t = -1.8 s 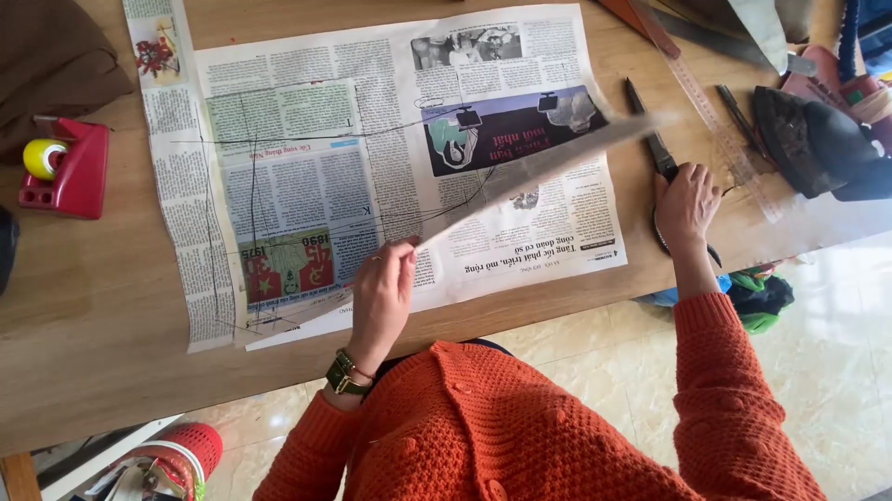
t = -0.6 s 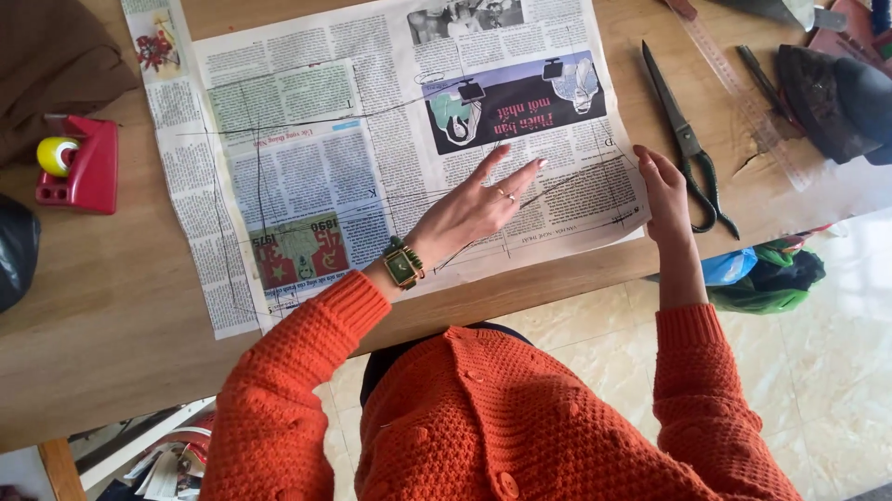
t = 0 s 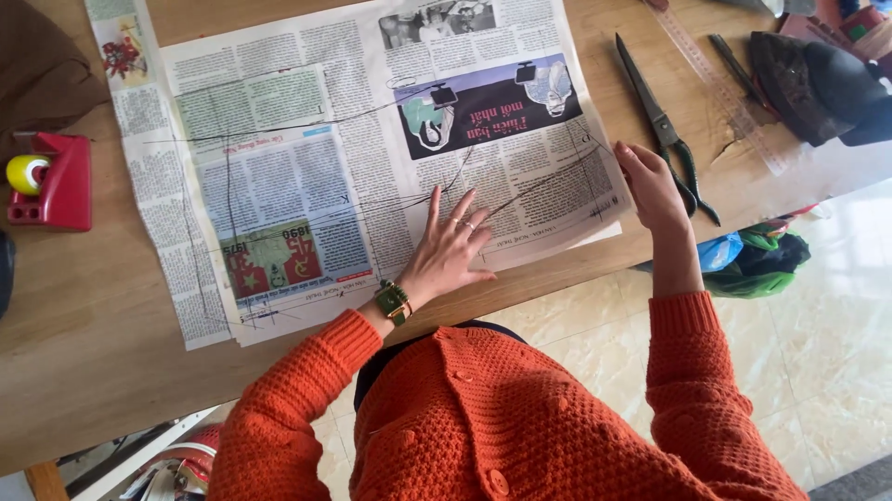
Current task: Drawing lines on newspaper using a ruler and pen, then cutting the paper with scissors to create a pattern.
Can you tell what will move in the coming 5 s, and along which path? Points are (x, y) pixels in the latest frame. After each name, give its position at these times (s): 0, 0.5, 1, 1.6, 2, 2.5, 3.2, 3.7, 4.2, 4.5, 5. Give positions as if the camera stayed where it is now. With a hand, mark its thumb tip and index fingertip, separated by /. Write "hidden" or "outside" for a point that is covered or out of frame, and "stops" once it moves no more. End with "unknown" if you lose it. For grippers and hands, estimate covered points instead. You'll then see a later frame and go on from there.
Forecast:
black-and-white newspaper sheet: (397, 35) (397, 35) (397, 35) (397, 35) (521, 179) (586, 105) outside (444, 134) (401, 131) (389, 150) (385, 147)
colour newspaper with drawn pattern lines: (374, 178) (373, 179) (374, 177) (371, 177) (370, 174) (383, 165) (156, 167) stops
left hand: (500, 279)/(488, 233) (502, 274)/(490, 237) (511, 261)/(501, 231) (484, 242)/(494, 223) (411, 222)/(418, 208) (460, 245)/(469, 235) (485, 272)/(472, 245) (238, 221)/(298, 200) (227, 240)/(223, 259) (226, 265)/(212, 276) (224, 272)/(217, 282)
right hand: (614, 144)/(604, 148) (620, 147)/(608, 146) (627, 153)/(612, 131) (598, 169)/(603, 124) (654, 152)/(655, 150) unknown

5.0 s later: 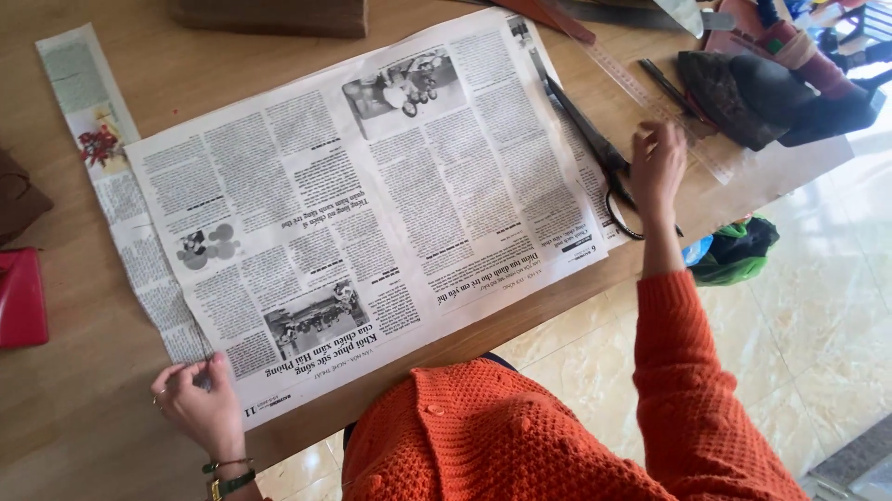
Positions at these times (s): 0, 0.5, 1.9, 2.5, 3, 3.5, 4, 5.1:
clear ruler with red markings: (630, 86) (630, 86) (630, 86) (630, 86) (600, 30) (442, 24) (297, 140) (339, 98)
black pen: (665, 86) (657, 93) (648, 237) (650, 161) (664, 57) (548, 84) (433, 89) (531, 68)
left hand: (217, 357)/(210, 368) (227, 357)/(217, 370) (383, 344)/(364, 315) (426, 350)/(434, 335) (431, 347)/(433, 343) (325, 245)/(292, 234) (264, 175)/(200, 184) (274, 159)/(198, 170)
right hand: (637, 139)/(639, 129) (688, 119)/(685, 97) (626, 244)/(648, 228) (645, 169)/(667, 146) (656, 98)/(663, 82) (585, 79)/(555, 60) (456, 110)/(449, 78) (535, 100)/(530, 72)

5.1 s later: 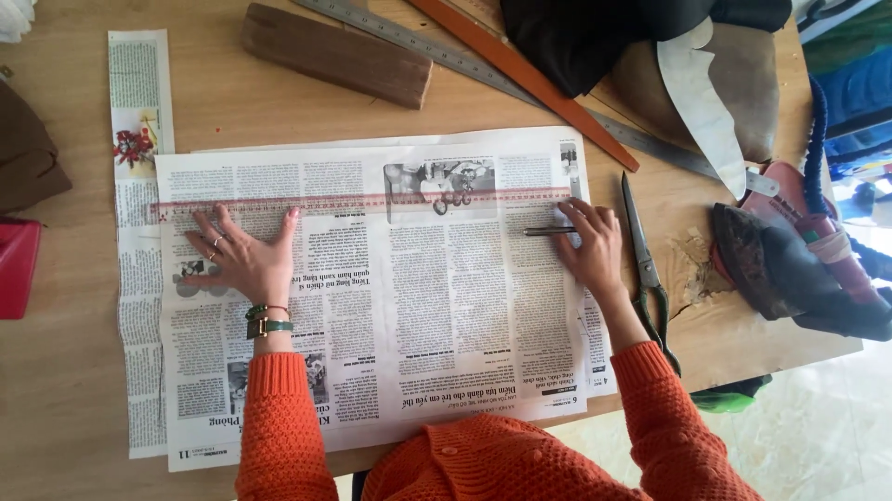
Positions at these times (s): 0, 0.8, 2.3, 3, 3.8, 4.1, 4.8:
clear ruler with red markings: (362, 202) (351, 208) (365, 204) (331, 213) (311, 218) (337, 211) (350, 209)
black pen: (552, 230) (547, 225) (547, 224) (413, 158) (243, 162) (382, 152) (509, 154)
left hand: (291, 212)/(217, 203) (288, 220)/(214, 210) (293, 211)/(220, 206) (295, 207)/(218, 200) (294, 208)/(216, 204) (300, 201)/(244, 196) (468, 245)/(440, 198)
right hand: (557, 229)/(560, 204) (546, 231)/(552, 203) (549, 229)/(556, 201) (385, 179)/(379, 172) (216, 175)/(236, 182) (355, 160)/(365, 166) (492, 160)/(499, 162)

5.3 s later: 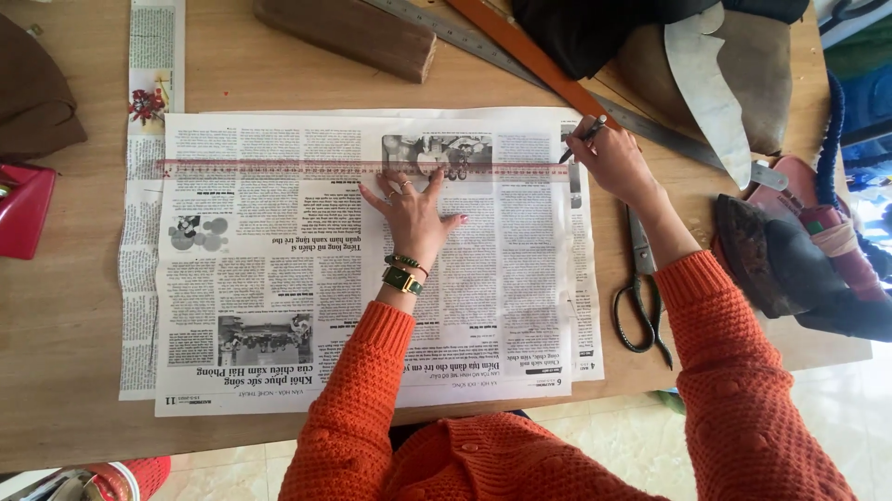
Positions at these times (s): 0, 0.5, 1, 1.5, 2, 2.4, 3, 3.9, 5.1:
large black-handled scissors: (643, 260) (643, 260) (643, 260) (643, 260) (639, 267) (642, 267) (683, 220) (713, 164) (654, 163)
clear ruler with red markings: (362, 170) (352, 165) (533, 56) outside stops
black pen: (583, 139) (533, 166) (618, 142) (647, 155) (608, 21) stops
black-and-white newspaper sheet: (365, 259) (365, 259) (365, 259) (365, 259) (365, 259) (364, 265) (348, 293) (376, 264) (379, 267)
left hand: (463, 220)/(439, 172) (508, 276)/(476, 232) (480, 416)/(474, 383) (446, 405)/(450, 387) (434, 400)/(445, 386) (445, 389)/(453, 380) (410, 433)/(407, 418) (573, 197)/(536, 186) (568, 199)/(543, 189)
right hand: (571, 142)/(574, 143) (511, 193)/(514, 162) (601, 145)/(613, 142) (642, 179)/(668, 152) (632, 316)/(662, 287) (631, 315)/(662, 272) (678, 246)/(666, 240) (737, 160)/(710, 195) (659, 175)/(617, 169)

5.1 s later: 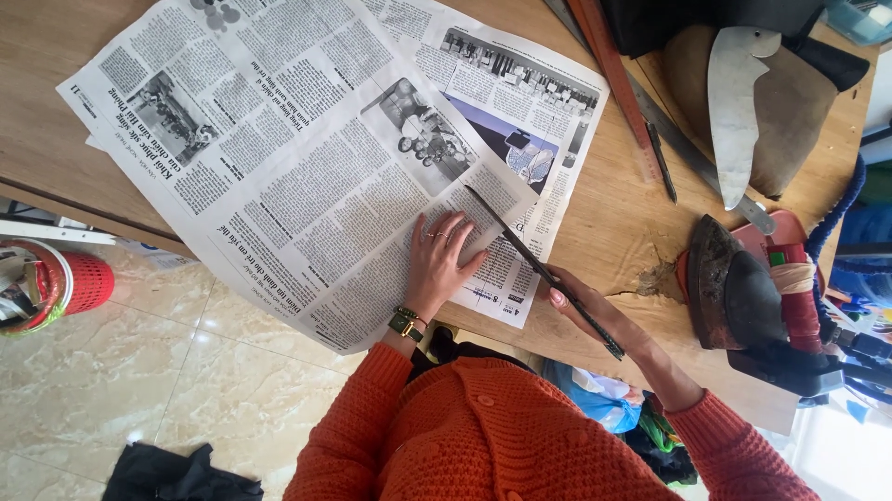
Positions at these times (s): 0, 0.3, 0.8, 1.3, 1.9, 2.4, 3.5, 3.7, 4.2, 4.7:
large black-handled scissors: (541, 270) (542, 271) (519, 248) (503, 233) (482, 207) (465, 190) (433, 151) (418, 136) (397, 117) (381, 99)
black-and-white newspaper sheet: (300, 153) (299, 154) (291, 154) (284, 153) (285, 151) (279, 149) stops
left hand: (485, 251)/(471, 222) (483, 249)/(471, 224) (468, 246)/(465, 229) (450, 241)/(448, 237) (441, 241)/(437, 239) (436, 243)/(432, 223) (430, 241)/(434, 229) stops
right hand: (544, 289)/(532, 262) (546, 286)/(535, 269) (523, 269)/(520, 247) (506, 245)/(503, 238) (483, 220)/(485, 218) (462, 195)/(465, 198) (429, 153)/(439, 162) (410, 137)/(425, 148) (387, 118)/(406, 130) (360, 98)/(388, 110)

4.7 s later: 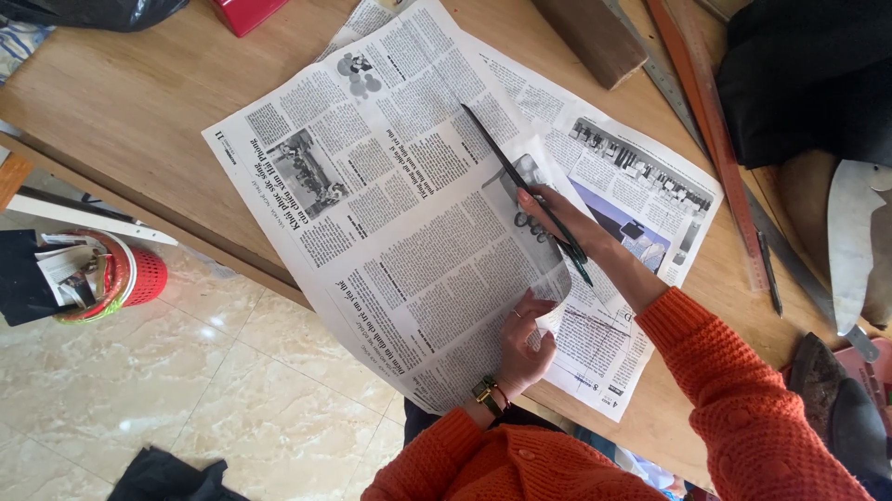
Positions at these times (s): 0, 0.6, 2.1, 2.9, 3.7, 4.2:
large black-handled scissors: (520, 182) (501, 159) (459, 108) (448, 98) (440, 86) (488, 108)
right hand: (512, 185)/(519, 190) (489, 160)/(500, 168) (448, 111)/(467, 118) (435, 100)/(456, 112) (425, 87)/(446, 99) (481, 126)/(501, 114)

